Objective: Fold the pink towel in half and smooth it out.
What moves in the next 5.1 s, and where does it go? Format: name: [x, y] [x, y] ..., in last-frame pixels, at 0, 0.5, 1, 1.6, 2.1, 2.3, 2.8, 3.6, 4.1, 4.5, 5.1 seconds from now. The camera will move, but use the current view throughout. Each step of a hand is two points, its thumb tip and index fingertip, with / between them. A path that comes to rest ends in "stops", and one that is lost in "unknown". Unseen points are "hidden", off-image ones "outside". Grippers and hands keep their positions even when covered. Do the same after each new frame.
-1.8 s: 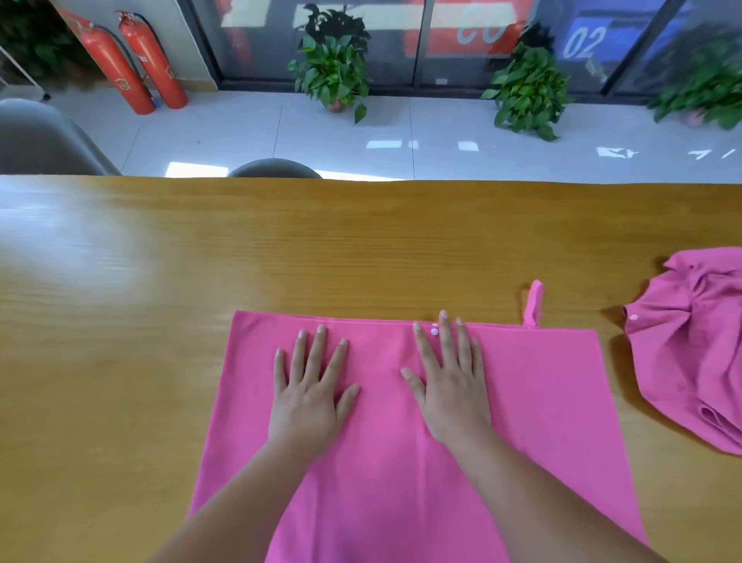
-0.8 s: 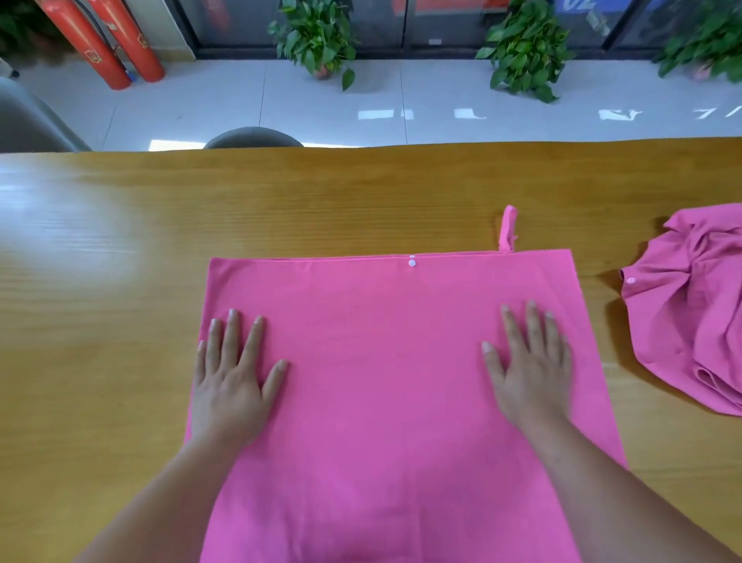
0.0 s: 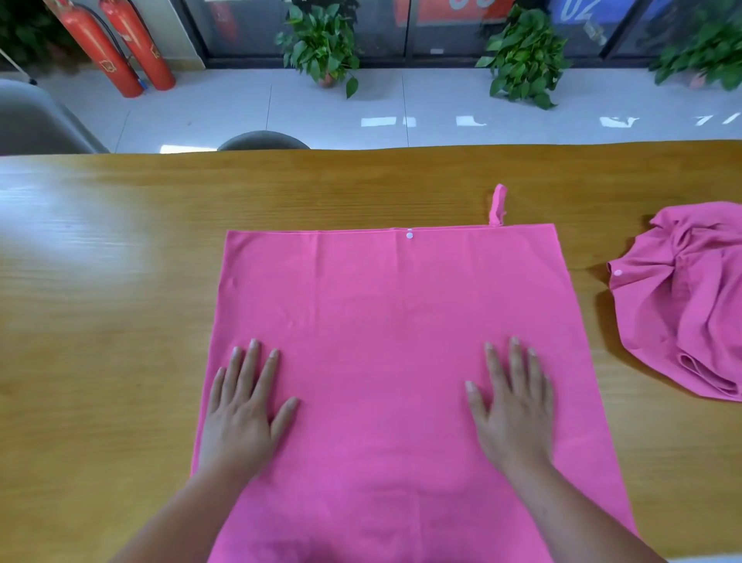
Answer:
pink towel with hanging loop: [400, 435] [399, 412] [401, 377] [400, 356] [400, 327] [400, 316] [391, 318] [404, 327] stops
left hand: [292, 400]/[272, 354] [345, 352]/[319, 312] [307, 364]/[281, 323] [309, 420]/[289, 374] [364, 406]/[345, 359] [319, 457]/[302, 403] [344, 495]/[332, 435] [337, 548]/[321, 480] outside/[210, 527] [201, 515]/[208, 462] [178, 396]/[186, 343]
right hand: [473, 385]/[496, 348] [417, 344]/[436, 307] [476, 354]/[493, 320] [475, 404]/[491, 361] [402, 396]/[413, 350] [456, 430]/[472, 383] [388, 471]/[408, 419] [410, 523]/[430, 466] [424, 534]/[439, 472] [338, 529]/[360, 466] [206, 476]/[249, 451]

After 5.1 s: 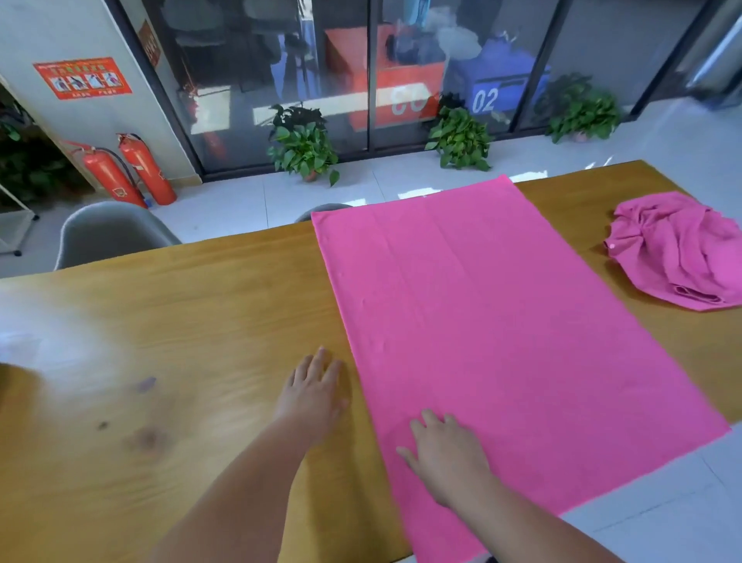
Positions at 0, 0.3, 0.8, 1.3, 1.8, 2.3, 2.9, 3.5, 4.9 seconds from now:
pink towel with hanging loop: [481, 331] [481, 331] [481, 331] [473, 324] [475, 323] [451, 335] [444, 338] [476, 327] [476, 311]
left hand: [343, 399]/[338, 356] [365, 351]/[360, 311] [353, 342]/[343, 306] [351, 331]/[343, 308] [361, 309]/[354, 290] [323, 324]/[314, 303] [317, 289]/[300, 272] [430, 237]/[400, 212] [525, 338]/[502, 320]
right hand: [401, 444]/[418, 424] [369, 451]/[382, 403] [370, 429]/[383, 386] [391, 443]/[373, 403] [412, 428]/[397, 398] [343, 446]/[353, 410] [344, 420]/[376, 375] [479, 360]/[495, 330] [610, 357]/[600, 342]

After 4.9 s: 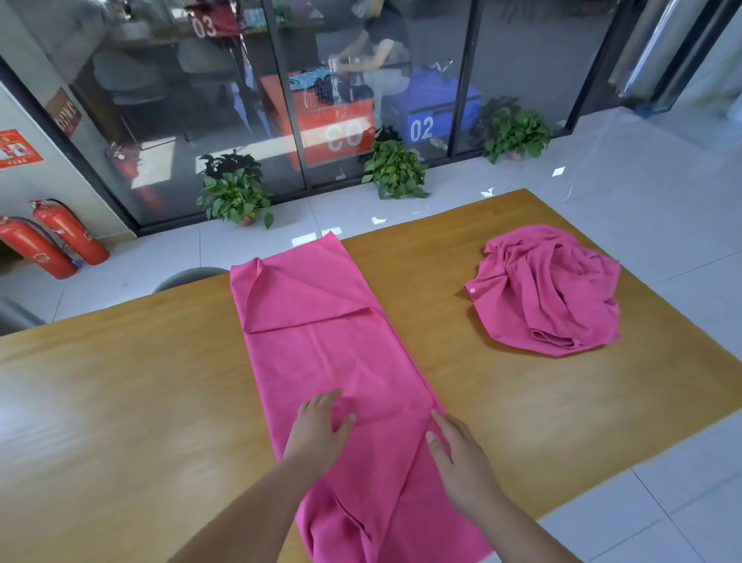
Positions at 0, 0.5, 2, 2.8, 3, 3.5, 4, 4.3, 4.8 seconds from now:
pink towel with hanging loop: [342, 371] [335, 390] [356, 427] [359, 422] [358, 420] [358, 422] [361, 430] [363, 436] [359, 449]
left hand: [351, 413]/[338, 390] [336, 462]/[327, 447] outside outside outside outside outside outside outside
right hand: [430, 432]/[434, 409] [413, 499]/[424, 467] [499, 523]/[486, 499] [514, 520]/[512, 496] [519, 515]/[521, 493] [513, 532]/[520, 525] [513, 542]/[513, 531] [510, 540]/[481, 512] [515, 545]/[482, 503]

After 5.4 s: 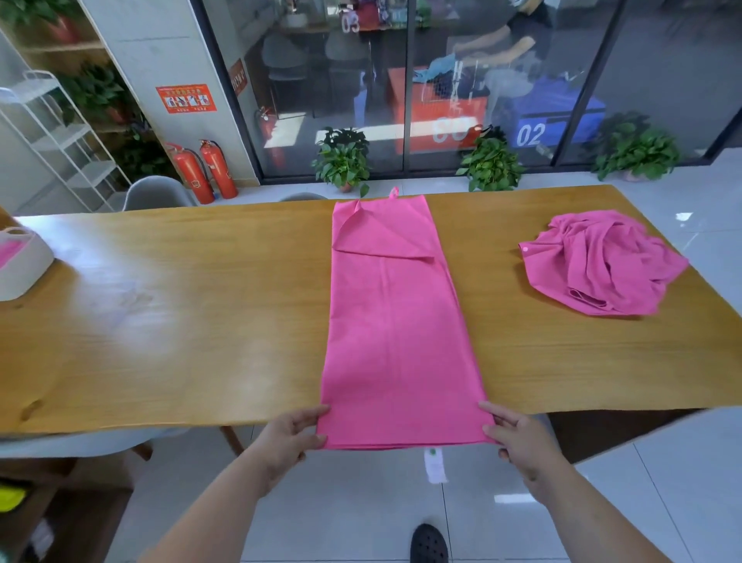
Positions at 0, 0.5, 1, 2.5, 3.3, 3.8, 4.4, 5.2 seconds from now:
pink towel with hanging loop: [394, 319] [394, 347] [398, 342] [395, 333] [392, 312] [395, 307] [393, 296] [392, 303]
left hand: [328, 443]/[329, 411] [317, 498]/[330, 468] [355, 436]/[357, 396] [353, 339]/[345, 308] [351, 305]/[346, 289] [371, 288]/[367, 271] [371, 258]/[361, 241] [342, 243]/[337, 244]
right hand: [485, 433]/[478, 406] [503, 486]/[489, 464] [452, 423]/[453, 391] [401, 327]/[400, 303] [414, 276]/[415, 263] [428, 261]/[424, 245] [404, 262]/[410, 242] [424, 239]/[432, 241]

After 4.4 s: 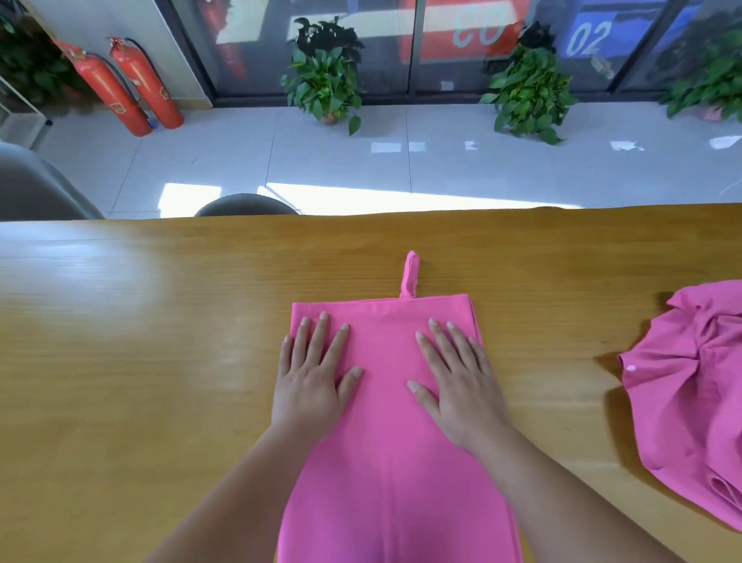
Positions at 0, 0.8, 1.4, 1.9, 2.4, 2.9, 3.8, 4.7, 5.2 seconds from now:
pink towel with hanging loop: [394, 464] [392, 464] [398, 459] [396, 463] [397, 474] [397, 502] [393, 540] [402, 451] [405, 430]
left hand: [357, 366]/[339, 325] [307, 317]/[298, 328] [301, 295]/[296, 305] [301, 296]/[295, 297] [364, 368]/[344, 324] [380, 408]/[364, 361] outside/[333, 508] [344, 531]/[331, 462] outside/[347, 511]
right hand: [415, 379]/[427, 332] [450, 314]/[463, 318] [473, 291]/[474, 294] [465, 289]/[467, 295] [415, 364]/[423, 322] [399, 404]/[410, 358] outside/[445, 517] [438, 530]/[455, 472] outside/[451, 508]

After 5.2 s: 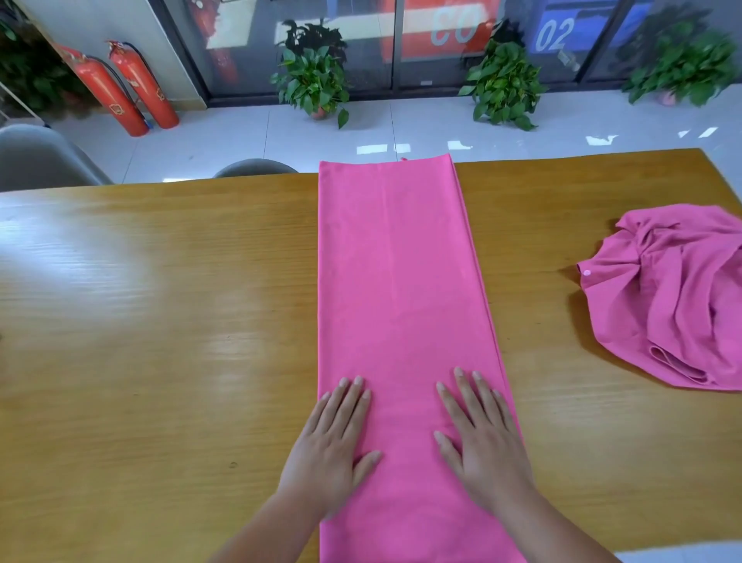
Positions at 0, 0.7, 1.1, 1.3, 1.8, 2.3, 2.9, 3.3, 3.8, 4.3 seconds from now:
pink towel with hanging loop: [406, 325] [407, 319] [407, 320] [409, 329] [414, 333] [414, 356] [408, 337] stops
left hand: [377, 450]/[362, 393] [365, 477]/[354, 416] [394, 520]/[387, 453] [350, 527]/[354, 463] [341, 531]/[349, 479] outside/[355, 514] [300, 478]/[309, 429] [295, 385]/[301, 338] [313, 353]/[321, 310] [314, 356]/[326, 312]
right hand: [438, 432]/[446, 383] [454, 466]/[462, 412] [412, 508]/[413, 449] [475, 519]/[474, 460] [482, 546]/[474, 489] outside/[484, 517] [352, 507]/[366, 440] [309, 473]/[344, 420] [302, 453]/[333, 428] [322, 453]/[341, 417]

